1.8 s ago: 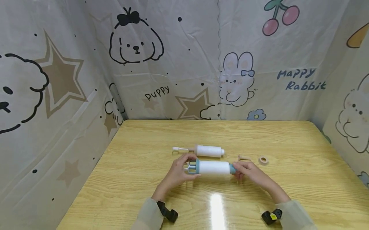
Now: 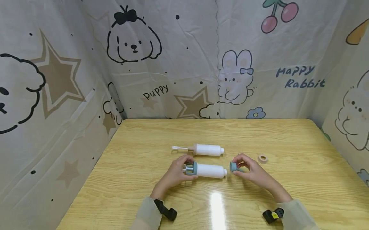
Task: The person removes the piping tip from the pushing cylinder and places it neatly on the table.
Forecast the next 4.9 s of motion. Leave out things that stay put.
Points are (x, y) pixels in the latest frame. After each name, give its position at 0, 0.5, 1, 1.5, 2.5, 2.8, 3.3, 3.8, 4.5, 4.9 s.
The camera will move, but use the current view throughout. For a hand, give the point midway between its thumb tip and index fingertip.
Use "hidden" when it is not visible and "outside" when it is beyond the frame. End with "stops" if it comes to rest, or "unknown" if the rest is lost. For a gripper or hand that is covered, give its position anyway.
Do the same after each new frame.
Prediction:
blue screw ring: (233, 167) (233, 168) (233, 168) (230, 168) (219, 171) (217, 169) (215, 166) (216, 169) (217, 171) (216, 166)
blue piping tip: hidden hidden hidden hidden hidden hidden (222, 168) (212, 169) (212, 171) (212, 167)
left hand: (196, 168) (194, 168) (194, 167) (197, 161) (216, 170) (215, 169) (212, 167) (213, 168) (213, 169) (212, 166)
right hand: (231, 165) (230, 167) (230, 167) (229, 167) (217, 171) (219, 167) (224, 169) (222, 170) (221, 170) (216, 165)

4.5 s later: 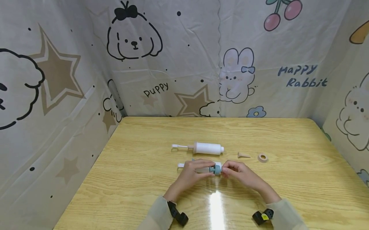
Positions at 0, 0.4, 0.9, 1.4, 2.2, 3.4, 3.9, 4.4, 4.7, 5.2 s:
blue screw ring: (217, 170) (216, 165) (219, 166) (230, 165) (252, 167) (271, 170) (270, 171) (272, 174) stops
blue piping tip: (212, 170) (212, 166) (212, 166) (212, 164) (225, 165) (244, 167) (246, 168) (248, 169) (250, 171) (249, 172)
left hand: (213, 168) (212, 165) (211, 165) (211, 163) (223, 164) (242, 165) (244, 167) (246, 168) stops
right hand: (221, 169) (216, 164) (218, 164) (228, 164) (249, 165) (268, 167) (267, 170) stops

